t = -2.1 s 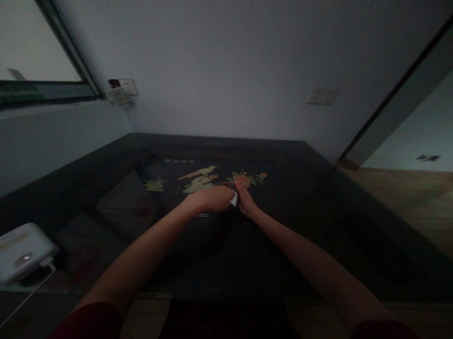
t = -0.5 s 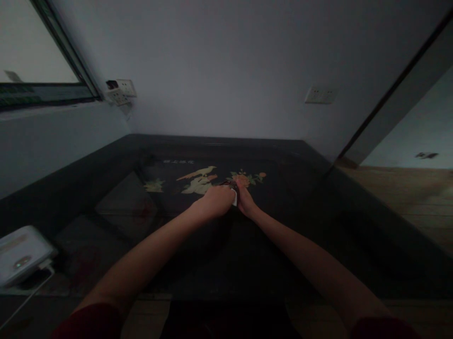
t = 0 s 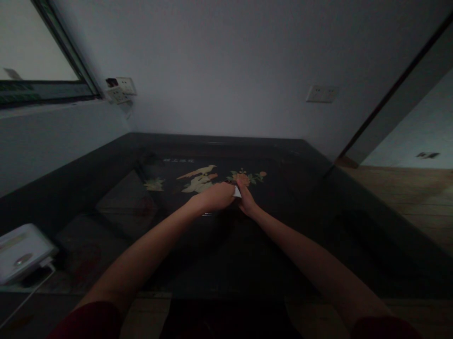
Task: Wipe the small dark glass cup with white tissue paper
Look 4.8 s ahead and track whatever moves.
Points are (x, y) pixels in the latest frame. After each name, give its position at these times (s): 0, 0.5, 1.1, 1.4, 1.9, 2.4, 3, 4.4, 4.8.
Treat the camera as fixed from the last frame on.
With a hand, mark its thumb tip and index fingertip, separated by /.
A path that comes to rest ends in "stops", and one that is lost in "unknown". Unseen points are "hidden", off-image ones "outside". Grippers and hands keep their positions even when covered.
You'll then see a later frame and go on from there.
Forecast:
white tissue paper: (237, 192) (233, 200) (234, 198) (234, 199) (234, 199) (234, 199) (233, 200) (237, 180) (243, 185)
left hand: (232, 195)/(231, 199) (228, 198)/(229, 199) (228, 198)/(230, 201) (229, 200)/(230, 203) (229, 200)/(230, 202) (228, 200)/(229, 203) (228, 200)/(229, 201) (239, 186)/(235, 184) (242, 190)/(238, 189)
right hand: (238, 179)/(229, 181) (233, 182)/(224, 184) (234, 181)/(224, 184) (234, 182)/(223, 184) (233, 182)/(223, 184) (233, 182)/(223, 184) (233, 182)/(223, 184) (245, 175)/(233, 179) (249, 175)/(233, 179)

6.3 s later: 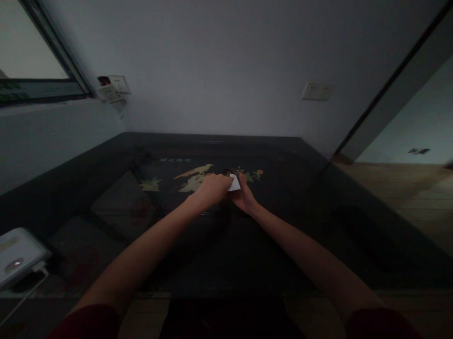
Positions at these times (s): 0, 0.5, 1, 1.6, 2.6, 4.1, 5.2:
white tissue paper: (234, 184) (245, 183) (244, 191) (245, 191) (235, 191) (242, 184) (241, 183)
left hand: (225, 187)/(227, 185) (242, 193)/(240, 186) (235, 192)/(238, 192) (237, 195)/(237, 190) (229, 195)/(228, 197) (234, 190)/(234, 189) (236, 192)/(236, 189)

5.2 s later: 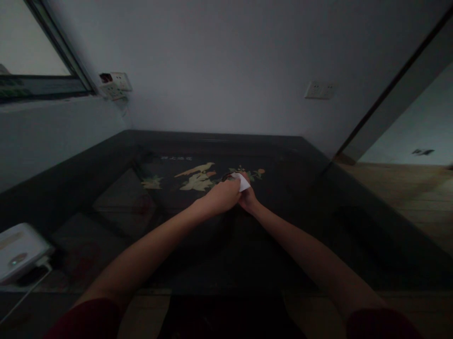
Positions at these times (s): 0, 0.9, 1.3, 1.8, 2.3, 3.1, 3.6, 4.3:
small dark glass cup: (231, 178) (231, 181) (230, 178) (233, 183) (236, 188) (231, 179) stops
white tissue paper: (243, 182) (241, 191) (243, 181) (238, 191) (239, 179) (242, 187) (237, 192) (243, 182)
left hand: (238, 191)/(237, 188) (235, 198)/(233, 196) (237, 190)/(236, 189) (229, 193)/(229, 196) (235, 188)/(233, 191) (236, 194)/(234, 194) (228, 192)/(228, 196) (238, 191)/(237, 189)

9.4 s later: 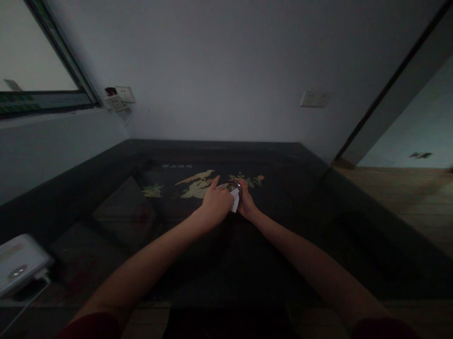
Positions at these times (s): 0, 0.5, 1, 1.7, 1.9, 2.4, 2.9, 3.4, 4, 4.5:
small dark glass cup: (234, 188) (235, 187) (235, 190) (256, 187) (257, 191) (256, 193) (240, 195) (232, 198) (221, 190) (227, 192)
white tissue paper: (235, 201) (243, 191) (235, 171) (227, 188) (235, 210) (240, 221) (234, 227) stops
left hand: (229, 200)/(229, 202) (237, 198)/(239, 200) (229, 180)/(236, 182) (225, 193)/(232, 191) (227, 217)/(242, 204) (249, 250)/(253, 213) (243, 204)/(240, 192) (234, 200)/(234, 192) (213, 187)/(224, 187) (221, 191)/(226, 189)
right hand: (240, 179)/(232, 183) (243, 179)/(235, 183) (245, 178)/(233, 184) (268, 184)/(255, 182) (271, 186)/(257, 185) (271, 186)/(258, 187) (248, 194)/(248, 185) (244, 195)/(240, 185) (244, 210)/(247, 196) (245, 217)/(242, 199)

